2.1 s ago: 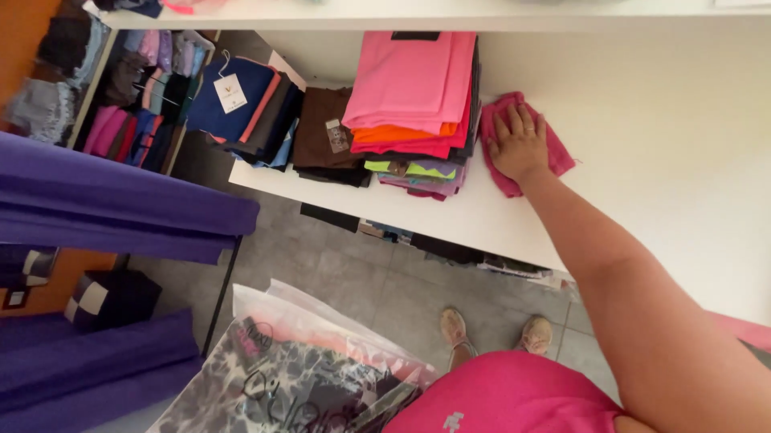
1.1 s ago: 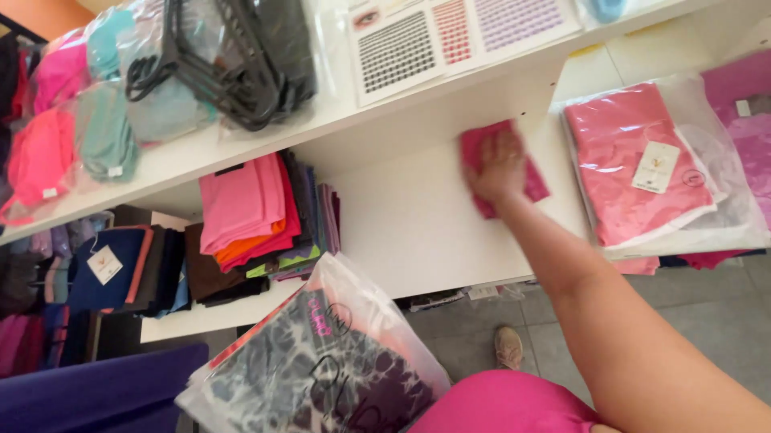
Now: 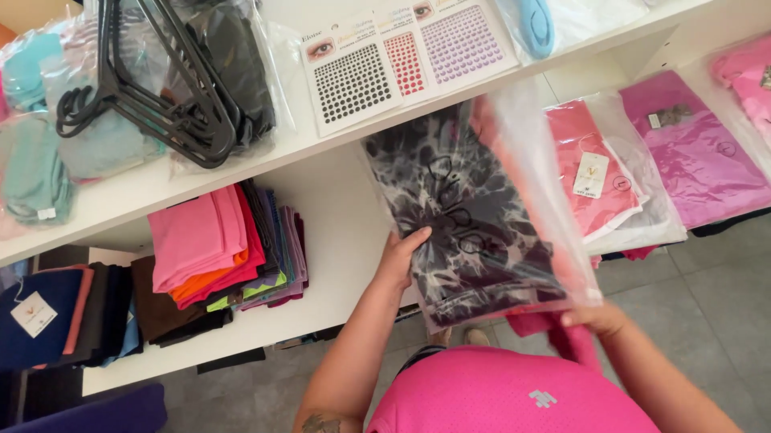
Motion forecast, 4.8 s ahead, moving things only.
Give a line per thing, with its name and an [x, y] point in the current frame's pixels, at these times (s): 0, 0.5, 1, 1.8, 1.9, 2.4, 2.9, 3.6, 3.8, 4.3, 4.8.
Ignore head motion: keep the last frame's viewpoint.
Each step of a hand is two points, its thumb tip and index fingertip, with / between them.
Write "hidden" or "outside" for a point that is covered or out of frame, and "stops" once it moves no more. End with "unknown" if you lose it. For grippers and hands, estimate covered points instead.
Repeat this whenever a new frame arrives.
dark pink cleaning cloth: [559, 333] [529, 324] [534, 345] [497, 273] [500, 270] [519, 273] [583, 137] [673, 107] [649, 128] outside outside
left hand: [428, 229]/[412, 210] [410, 191]/[399, 200] [440, 184]/[416, 155] [502, 197]/[501, 154] [501, 198]/[501, 154] [495, 173]/[497, 144] [561, 202]/[542, 141] [640, 138]/[631, 116] [626, 151]/[609, 139] [698, 113]/[696, 94] [738, 110]/[735, 83]
right hand: [560, 317]/[533, 294] [537, 271]/[523, 280] [522, 302]/[519, 303] [443, 261]/[478, 217] [443, 261]/[478, 216] [506, 259]/[526, 218] [561, 137]/[567, 112] [661, 109]/[655, 91] [643, 146]/[642, 127] outside outside

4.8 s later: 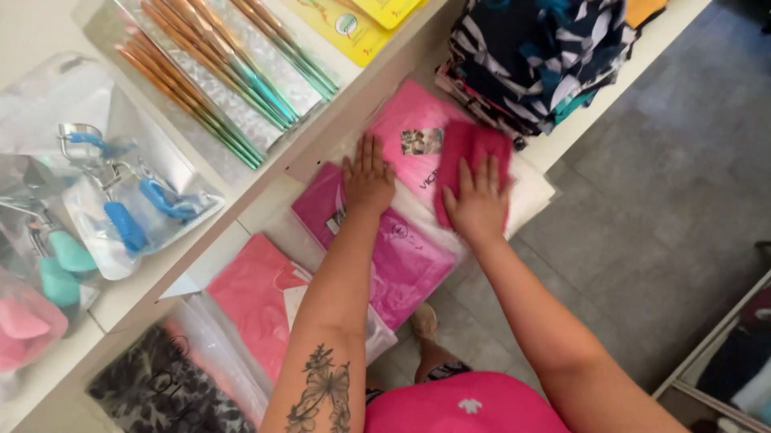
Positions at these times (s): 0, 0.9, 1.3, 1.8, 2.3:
dark pink cleaning cloth: [472, 168] [479, 348] [376, 285] [444, 257] [530, 294]
bagged coral shorts: [267, 307] [267, 307] [269, 317] [273, 301] [345, 244]
left hand: [389, 164]/[377, 137] [244, 330]/[231, 319] [246, 313]/[233, 321] [240, 305]/[234, 284] [310, 239]/[301, 232]
right hand: [443, 188]/[461, 159] [483, 332]/[450, 310] [376, 273]/[354, 259] [426, 266]/[409, 236] [524, 278]/[517, 234]

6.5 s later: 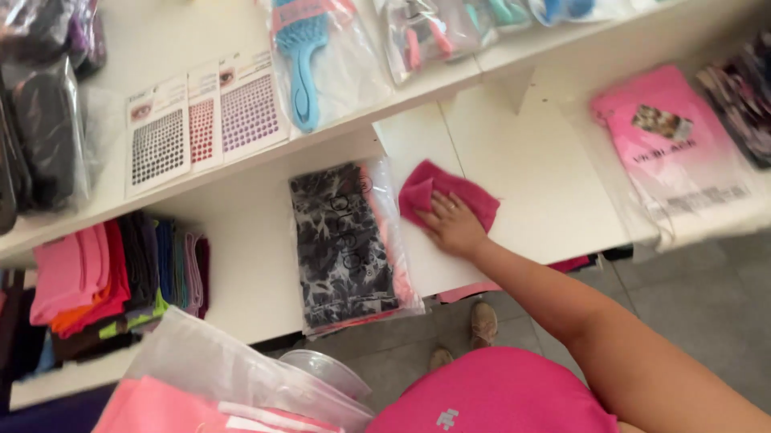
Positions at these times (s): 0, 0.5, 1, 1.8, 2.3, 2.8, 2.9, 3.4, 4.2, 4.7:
dark pink cleaning cloth: [448, 201] [609, 387] [692, 352] [702, 158] stops
bagged coral shorts: hidden hidden [324, 336] [510, 266] [382, 288] [352, 291] [351, 294] [354, 289] [428, 249] [471, 197]
bagged magenta garment: hidden hidden hidden hidden [546, 202] [548, 184] [548, 184] [551, 185] [571, 177] [571, 177]
right hand: [423, 233]/[416, 214] [599, 363]/[589, 352] [701, 334]/[704, 326] [578, 212]/[551, 218] [581, 188]/[589, 154] [532, 204]/[534, 165] [532, 204]/[535, 166] [610, 191]/[619, 189] [551, 199]/[540, 185] [536, 193]/[536, 188]

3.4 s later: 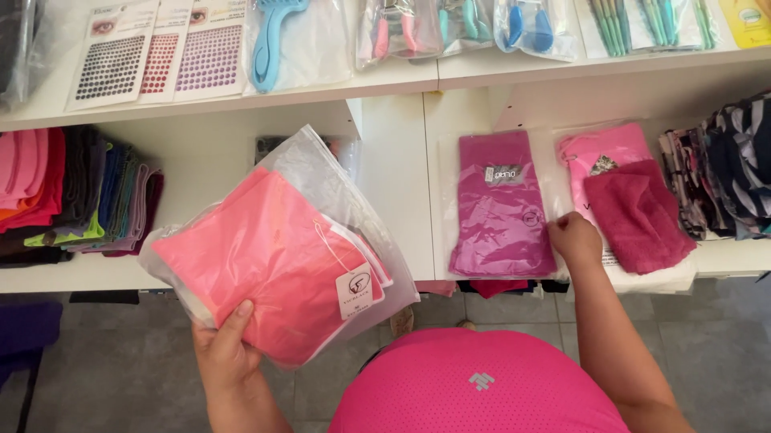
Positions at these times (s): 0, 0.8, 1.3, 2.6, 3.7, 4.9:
bagged coral shorts: [277, 255] [357, 235] [420, 197] [410, 201] [403, 204] [403, 204]
left hand: [246, 303]/[216, 270] [320, 264]/[297, 231] [387, 180]/[367, 179] [380, 214]/[372, 190] [433, 216]/[395, 181] [456, 229]/[445, 190]
right hand: [551, 224]/[560, 224] [490, 217]/[486, 201] [480, 208]/[485, 204] [454, 218]/[463, 187] [389, 177]/[385, 151] [474, 205]/[481, 178]

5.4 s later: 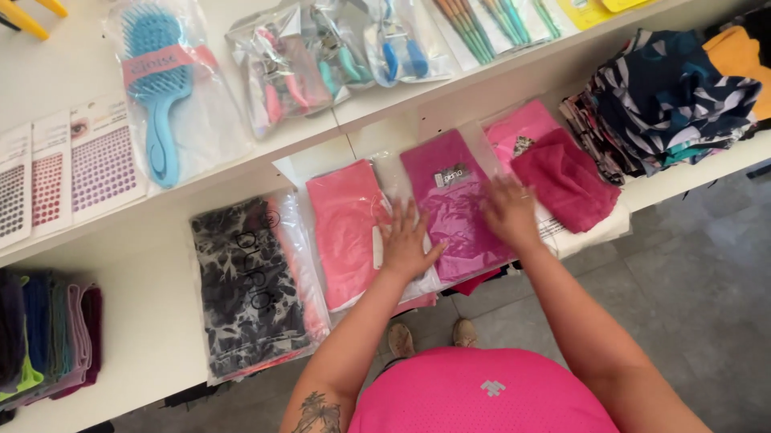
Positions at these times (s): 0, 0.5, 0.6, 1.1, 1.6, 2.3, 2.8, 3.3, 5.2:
dark pink cleaning cloth: [566, 179] [566, 179] [566, 179] [566, 179] [566, 179] [566, 179] [558, 168] [624, 197] outside
left hand: [448, 245]/[430, 209] [474, 245]/[454, 204] [474, 244]/[455, 203] [473, 246]/[454, 206] [485, 159]/[480, 168] [505, 201]/[473, 169] [493, 222]/[459, 183] [545, 254]/[537, 211] [554, 238]/[539, 208]
right hand: [484, 205]/[482, 182] [489, 193]/[504, 171] [495, 189]/[504, 174] [543, 154]/[544, 149] [552, 266]/[553, 284] [597, 254]/[614, 260] [538, 199]/[545, 173] [616, 210]/[606, 188] outside

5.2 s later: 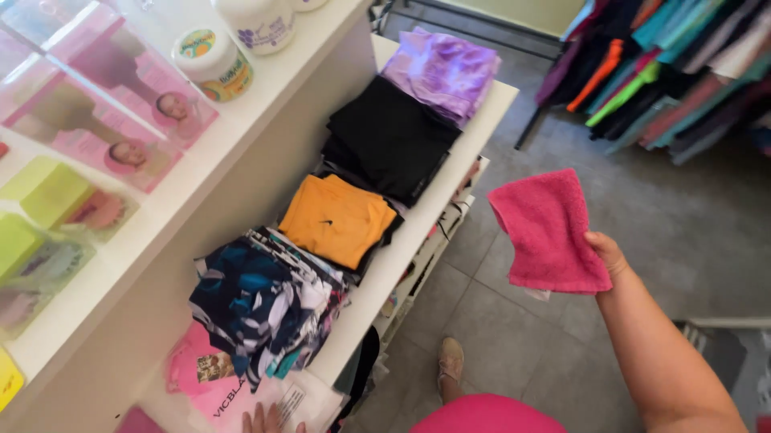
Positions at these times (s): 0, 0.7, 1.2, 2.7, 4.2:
dark pink cleaning cloth: [548, 233] outside outside hidden hidden
left hand: [303, 415]/[270, 397] outside outside outside outside
right hand: [578, 231]/[552, 221] outside outside outside outside

